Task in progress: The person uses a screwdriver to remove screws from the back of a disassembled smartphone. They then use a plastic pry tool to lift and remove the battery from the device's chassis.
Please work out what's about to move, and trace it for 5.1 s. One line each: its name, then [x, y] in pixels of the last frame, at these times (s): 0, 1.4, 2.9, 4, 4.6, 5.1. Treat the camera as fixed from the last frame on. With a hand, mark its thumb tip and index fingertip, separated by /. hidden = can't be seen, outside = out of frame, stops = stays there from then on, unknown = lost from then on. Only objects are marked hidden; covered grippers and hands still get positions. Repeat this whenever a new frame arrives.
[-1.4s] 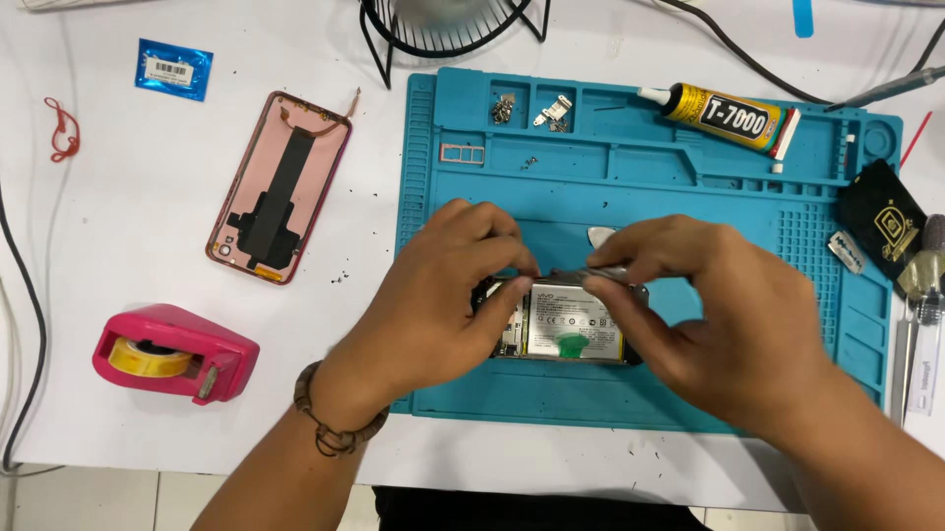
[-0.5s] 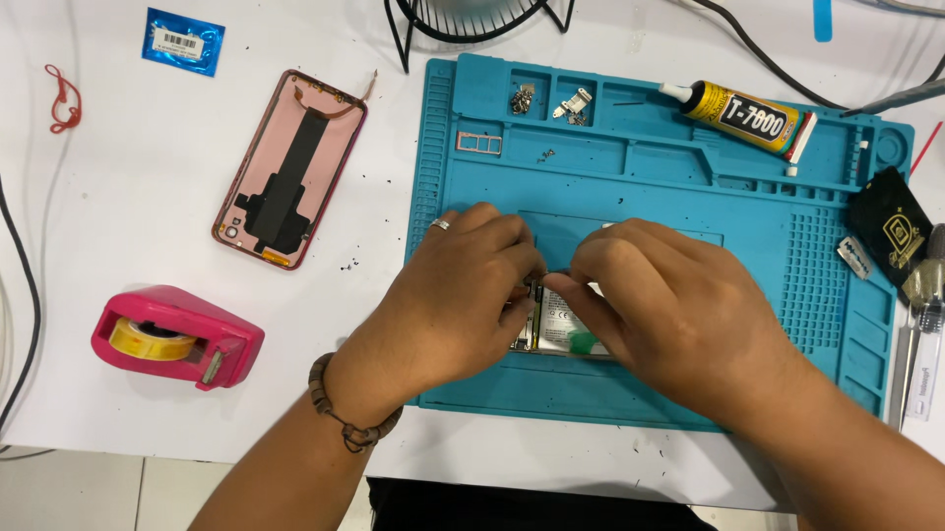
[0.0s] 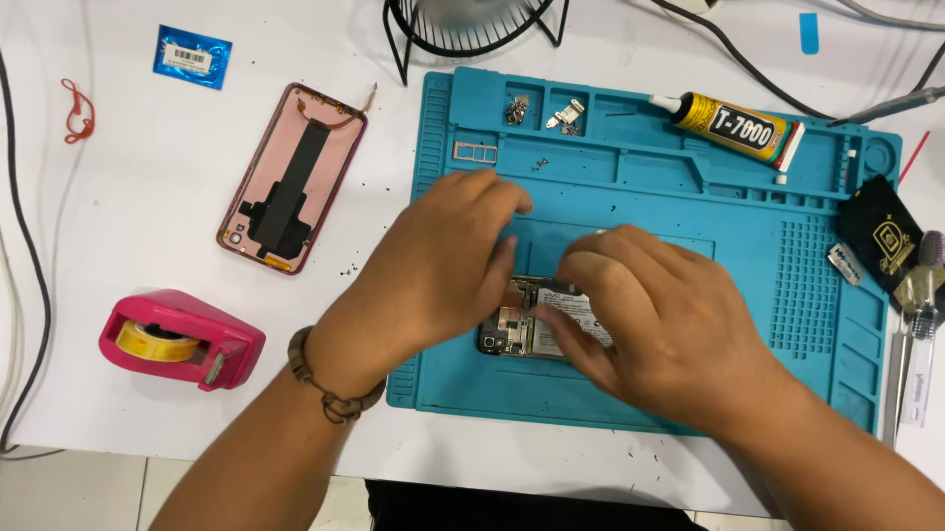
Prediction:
silver precision screwdriver: [558, 288] hidden [709, 240] [560, 316] hidden hidden
left hand: [510, 241]/[527, 213] [535, 162]/[523, 176] [547, 235]/[542, 195] [528, 229]/[532, 212] [527, 227]/[530, 216] [531, 159]/[529, 174]
right hand: [541, 303]/[574, 275] [550, 270]/[588, 278] [679, 248]/[773, 253] [565, 312]/[594, 310] [530, 341]/[585, 340] [566, 353]/[552, 350]

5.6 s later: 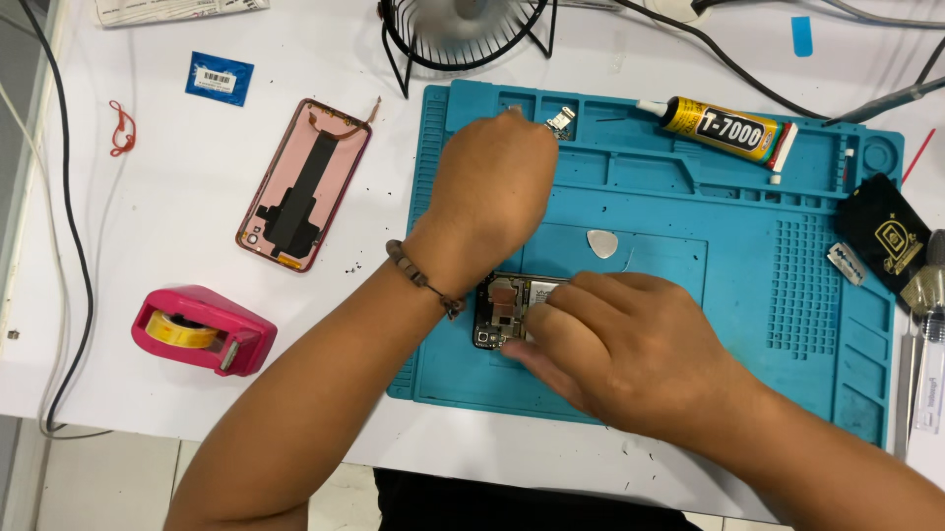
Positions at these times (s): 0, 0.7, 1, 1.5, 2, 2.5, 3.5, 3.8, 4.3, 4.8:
silver precision screwdriver: hidden hidden hidden [553, 298] [673, 216] [637, 229] [522, 332] [516, 333] [525, 352] [534, 373]
left hand: [493, 184]/[516, 197] [497, 177]/[491, 181] [486, 205]/[494, 173] [515, 213]/[506, 166] [519, 213]/[517, 181] [517, 212]/[513, 181] [514, 320]/[513, 262] [512, 321]/[515, 261] [513, 324]/[516, 258] [514, 183]/[514, 176]
right hand: [508, 341]/[548, 329] [524, 323]/[530, 323] [527, 320]/[532, 329] [545, 312]/[562, 317] [644, 226]/[729, 203] [620, 244]/[689, 235] [529, 338]/[533, 326] [524, 338]/[528, 326] [493, 382]/[527, 356] [514, 367]/[516, 379]

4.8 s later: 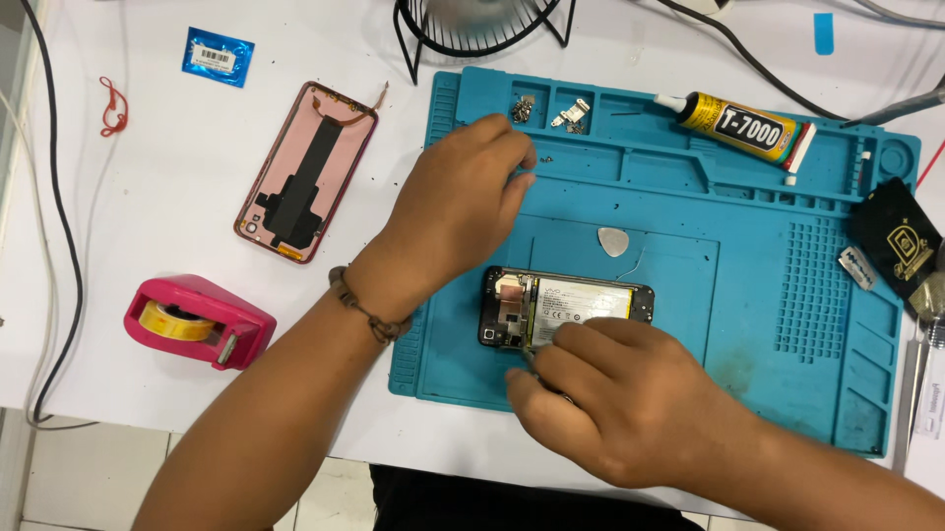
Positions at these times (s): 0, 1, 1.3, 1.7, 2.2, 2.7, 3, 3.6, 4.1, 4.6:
silver precision screwdriver: [549, 378] hidden hidden hidden [668, 222] [652, 231] [623, 244] [635, 236] [628, 235] [523, 251]
left hand: [526, 177]/[527, 171] [515, 162]/[517, 167] [497, 218]/[492, 170] [505, 234]/[496, 184] [512, 238]/[511, 196] [515, 240]/[517, 198] [518, 235]/[507, 195] [515, 236]/[508, 194] [520, 238]/[510, 201] [481, 271]/[507, 237]
right hand: [528, 371]/[531, 384] [508, 384]/[546, 372] [511, 388]/[544, 365] [539, 355]/[534, 361] [650, 222]/[741, 195] [633, 239]/[721, 212] [608, 273]/[667, 256] [624, 258]/[702, 240] [602, 250]/[681, 230] [527, 260]/[540, 239]

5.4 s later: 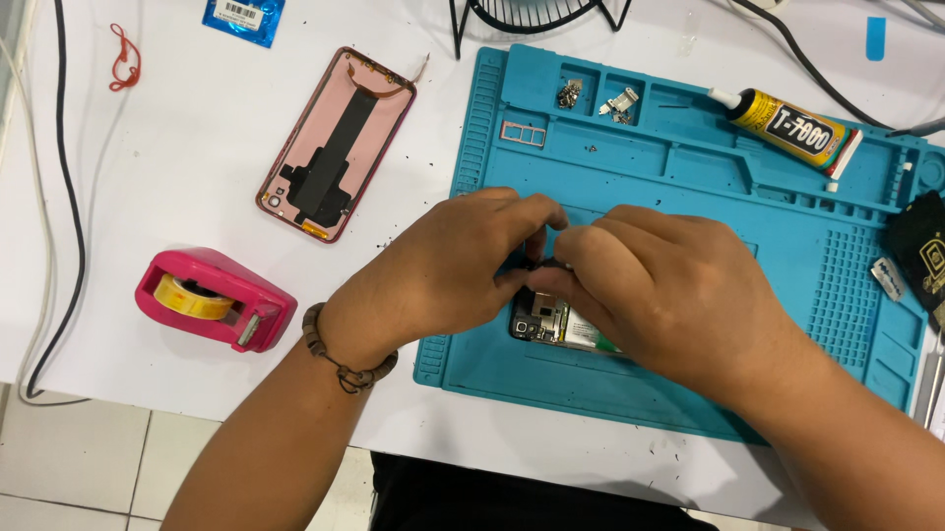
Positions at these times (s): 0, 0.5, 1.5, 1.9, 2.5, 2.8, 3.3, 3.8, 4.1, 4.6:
silver precision screwdriver: hidden hidden hidden [859, 310] [846, 313] [844, 312] [727, 302] [682, 317] [591, 291] [557, 288]
left hand: [534, 277]/[557, 238] [539, 291]/[545, 254] [545, 291]/[567, 237] [582, 154]/[577, 160] [585, 147]/[580, 154] [571, 262]/[557, 254] [543, 282]/[536, 222] [541, 273]/[521, 230] [543, 317]/[547, 279] [532, 320]/[535, 275]
right hand: [539, 273]/[586, 268] [562, 262]/[560, 248] [578, 284]/[572, 283] [818, 297]/[928, 312] [809, 307]/[907, 309] [807, 302]/[915, 302] [695, 317]/[809, 305] [653, 337]/[738, 352] [592, 305]/[622, 292] [564, 298]/[579, 283]

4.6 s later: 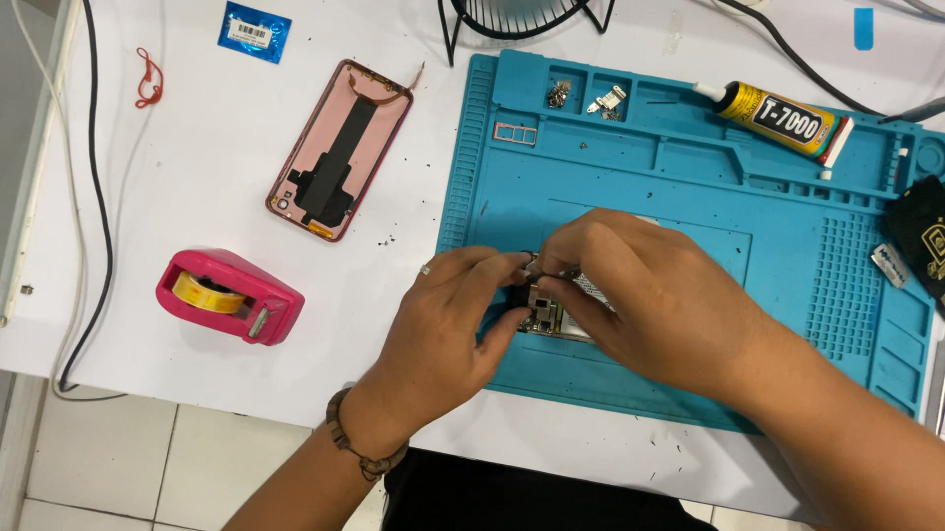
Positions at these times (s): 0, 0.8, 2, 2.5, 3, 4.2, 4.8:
silver precision screwdriver: [540, 273] hidden hidden [631, 262] [733, 248] [711, 239] [642, 265]
left hand: [522, 308]/[522, 263] [577, 145]/[568, 158] [562, 146]/[563, 157] [565, 141]/[592, 97] [573, 139]/[583, 144] [546, 238]/[543, 208] [546, 265]/[548, 235]
right hand: [548, 283]/[560, 267] [554, 280]/[556, 311] [527, 286]/[544, 289] [598, 274]/[620, 244] [693, 248]/[767, 233] [688, 246]/[784, 229] [624, 274]/[701, 256]

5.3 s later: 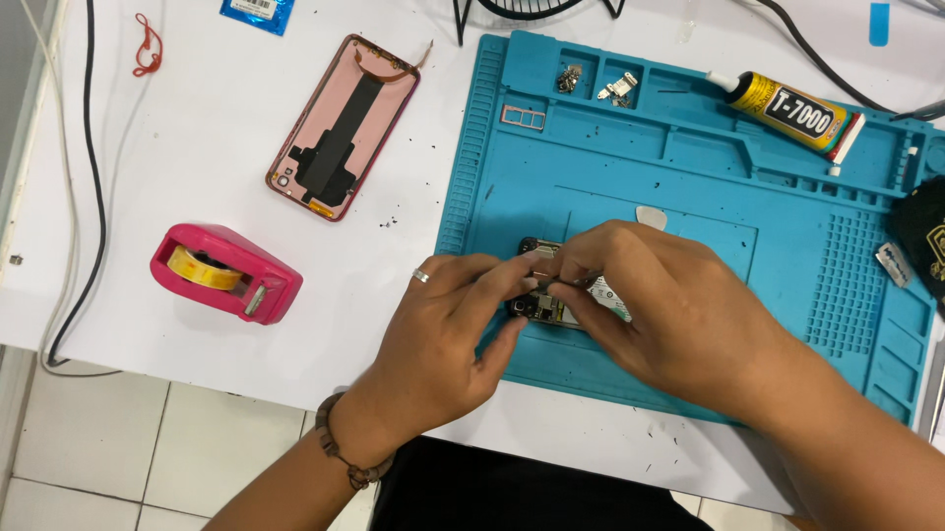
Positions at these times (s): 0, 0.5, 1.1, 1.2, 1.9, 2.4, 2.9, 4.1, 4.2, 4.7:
silver precision screwdriver: [552, 276] hidden hidden hidden hidden hidden [789, 243] [698, 230] [696, 232] [667, 242]
left hand: [522, 316]/[535, 257] [484, 323]/[503, 306] [509, 340]/[522, 323] [513, 339]/[524, 315] [512, 341]/[524, 321] [512, 182]/[523, 164] [560, 127]/[560, 148] [526, 237]/[518, 196] [526, 238]/[517, 198] [530, 247]/[513, 203]
right hand: [563, 291]/[574, 272] [534, 304]/[544, 280] [518, 305]/[563, 294] [543, 291]/[541, 283] [524, 296]/[548, 290] [553, 300]/[544, 305] [720, 235]/[810, 201] [668, 247]/[760, 216] [666, 247]/[758, 215] [656, 266]/[719, 242]

